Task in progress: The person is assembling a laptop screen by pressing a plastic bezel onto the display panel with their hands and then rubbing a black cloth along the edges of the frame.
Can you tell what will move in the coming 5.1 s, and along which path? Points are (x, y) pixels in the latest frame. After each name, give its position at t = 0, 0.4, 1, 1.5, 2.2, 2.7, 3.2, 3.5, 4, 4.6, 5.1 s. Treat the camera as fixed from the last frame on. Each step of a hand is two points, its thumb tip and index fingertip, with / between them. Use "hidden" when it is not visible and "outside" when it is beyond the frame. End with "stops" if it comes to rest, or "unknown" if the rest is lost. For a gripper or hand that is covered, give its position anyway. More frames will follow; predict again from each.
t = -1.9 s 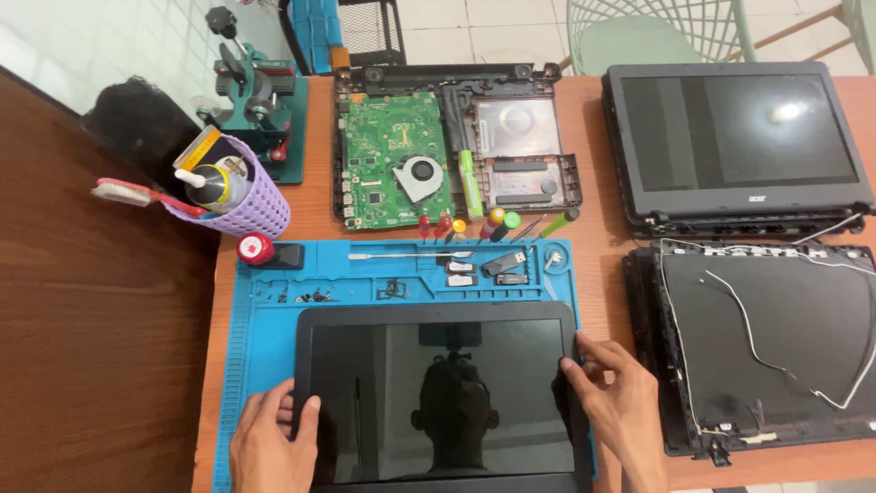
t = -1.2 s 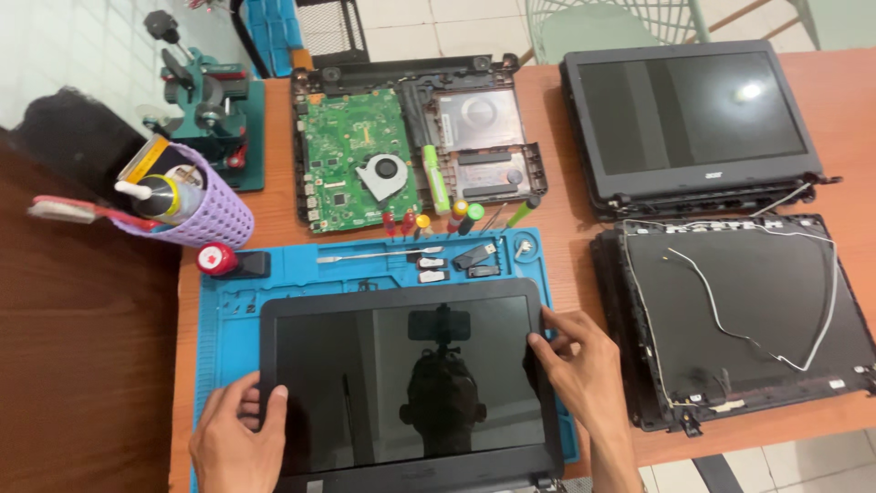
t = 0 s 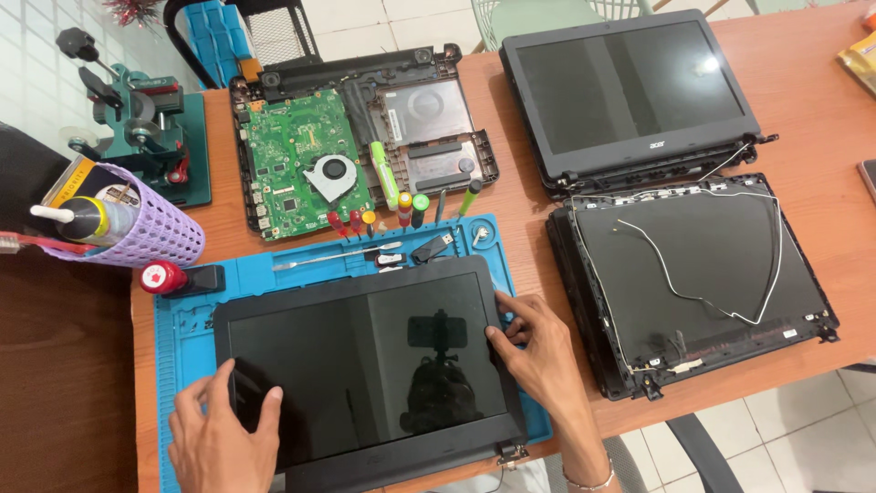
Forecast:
left hand: (276, 400)/(227, 367) (258, 396)/(211, 373) (263, 402)/(222, 375) (338, 402)/(321, 369) (482, 471)/(473, 410) (493, 468)/(472, 415) (490, 472)/(472, 417) (484, 474)/(457, 419) (480, 477)/(459, 416) (485, 478)/(462, 428) (485, 476)/(464, 421)
right hand: (490, 330)/(496, 291) (491, 334)/(499, 296) (495, 331)/(504, 295) (496, 344)/(500, 304) (529, 435)/(495, 402) (510, 475)/(501, 410) (494, 484)/(503, 418) (496, 480)/(503, 418) (486, 479)/(499, 420) (489, 475)/(502, 420) (495, 468)/(506, 417)

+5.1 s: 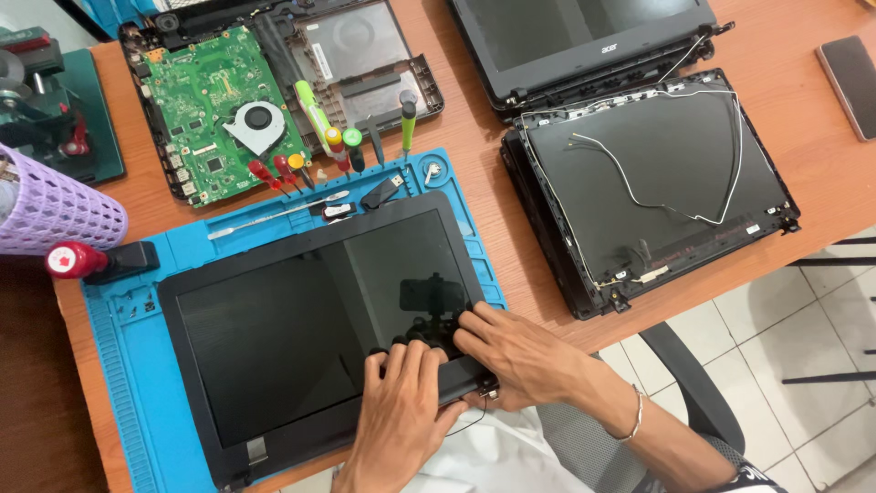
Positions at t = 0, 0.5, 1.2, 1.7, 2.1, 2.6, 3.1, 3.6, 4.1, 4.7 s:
left hand: (465, 410)/(438, 362) (462, 407)/(439, 364) (465, 404)/(446, 361) (469, 404)/(447, 364) (478, 404)/(450, 358) stops
right hand: (473, 401)/(479, 352) (485, 410)/(475, 355) (482, 407)/(472, 349) (480, 404)/(478, 349) (503, 395)/(500, 353) (505, 394)/(497, 374) (509, 387)/(498, 334) (507, 339)/(497, 308) (483, 337)/(487, 292) (483, 333)/(489, 291)

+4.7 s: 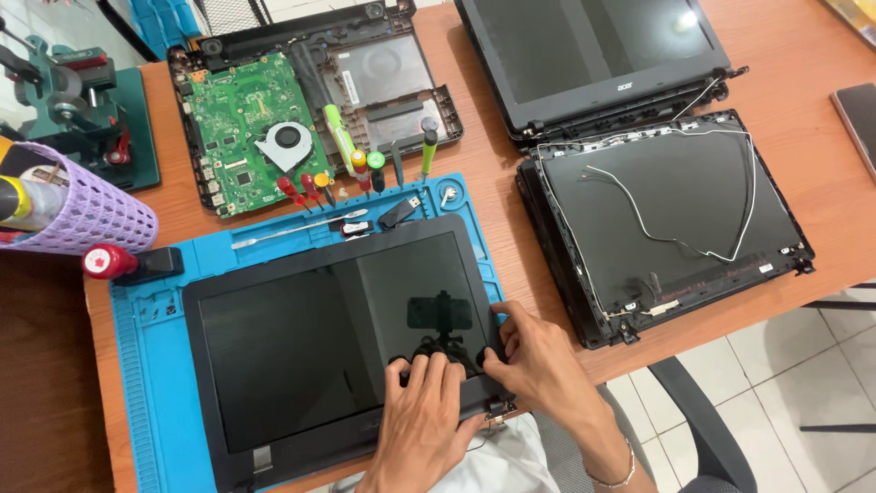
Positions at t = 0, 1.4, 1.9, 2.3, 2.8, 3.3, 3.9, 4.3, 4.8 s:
left hand: (482, 424)/(458, 378) (478, 427)/(457, 382) (476, 430)/(455, 383) (475, 424)/(457, 378) (475, 425)/(462, 384) (479, 418)/(466, 377) (483, 422)/(464, 378) (479, 429)/(458, 384) (410, 453)/(396, 393)
right hand: (488, 352)/(495, 311) (482, 358)/(486, 315) (482, 357)/(486, 317) (482, 359)/(485, 318) (488, 347)/(487, 314) (492, 344)/(490, 309) (495, 346)/(494, 307) (487, 401)/(475, 374) (471, 422)/(473, 375)

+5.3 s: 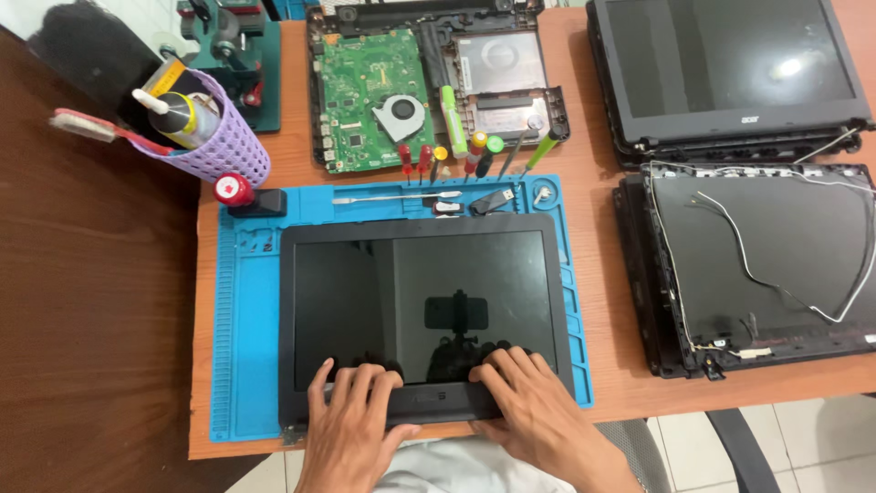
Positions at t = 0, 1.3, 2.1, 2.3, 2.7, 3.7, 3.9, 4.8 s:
black laptop screen with plain bezel: (424, 312) (436, 302) stops
left hand: (415, 435)/(397, 382) (427, 421)/(409, 377) (406, 402)/(387, 364) (341, 354)/(318, 328) (310, 325)/(287, 304) (304, 342)/(296, 319) (312, 329)/(299, 315) (310, 327)/(272, 297)
right hand: (477, 426)/(479, 379) (487, 420)/(488, 371) (438, 420)/(437, 363) (418, 421)/(427, 359) (357, 357)/(343, 324) (349, 337)/(316, 304) (349, 337)/(318, 304) (343, 329)/(311, 300)

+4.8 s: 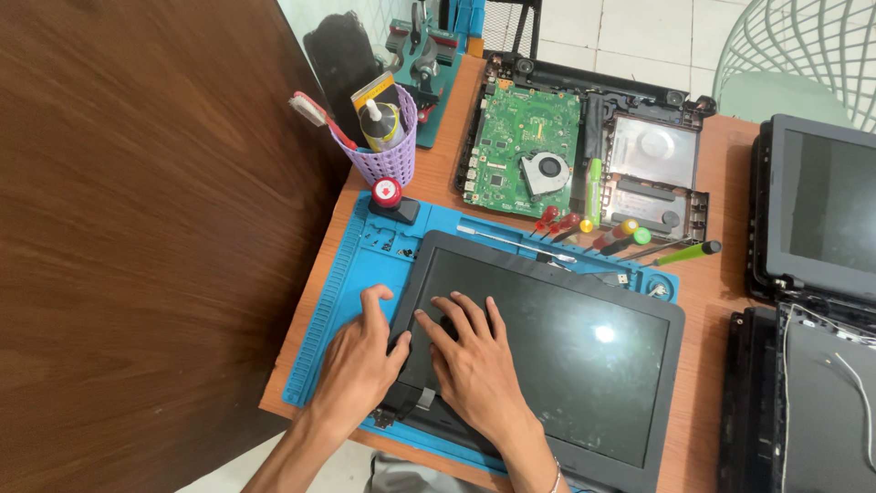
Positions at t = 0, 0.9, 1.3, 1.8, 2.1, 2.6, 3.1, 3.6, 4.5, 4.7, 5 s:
left hand: (406, 336)/(384, 296) (401, 330)/(394, 322) (412, 324)/(401, 324) (416, 313)/(402, 292) (417, 312)/(404, 296) (414, 310)/(406, 293) (420, 311)/(412, 310) (417, 312)/(410, 314) (420, 311)/(403, 297) stops
right hand: (437, 351)/(420, 313) (450, 343)/(432, 310) (451, 344)/(433, 308) (451, 345)/(435, 309) (451, 346)/(435, 309) (451, 342)/(437, 308) (450, 344)/(434, 307) (453, 346)/(431, 307) (455, 342)/(428, 299) (455, 342)/(428, 298) (454, 343)/(441, 298)

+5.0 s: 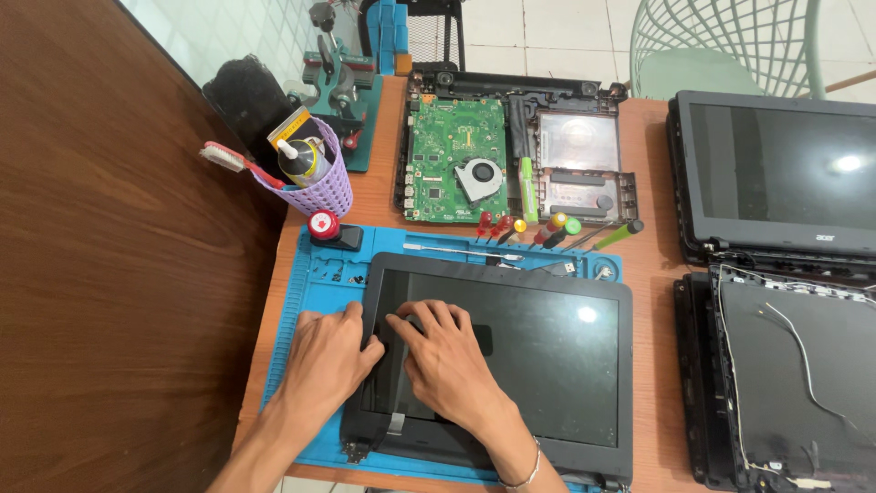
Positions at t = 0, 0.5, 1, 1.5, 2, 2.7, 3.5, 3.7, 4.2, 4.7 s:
black laptop screen with plain bezel: (494, 355) (490, 359) (490, 361) (494, 366) (417, 287) stops
black cloth-like sheet: (249, 100) (249, 100) (249, 100) (249, 100) (249, 100) (249, 100) (251, 114) (234, 109) (241, 173) (394, 365)
left hand: (375, 337)/(355, 318) (371, 344)/(354, 332) (374, 341)/(357, 322) (376, 344)/(362, 325) (323, 321)/(324, 328) (271, 178)/(258, 143) (242, 155)/(250, 125) (238, 167)/(249, 128) (261, 243)/(263, 177) (366, 321)/(379, 296)
right hand: (413, 360)/(392, 318) (423, 329)/(433, 273) (413, 334)/(418, 278) (404, 341)/(405, 287) (393, 309)/(393, 287) (342, 131)/(331, 121) (340, 134)/(307, 113) (336, 128)/(296, 98) (368, 159)/(363, 115) (406, 304)/(410, 272)

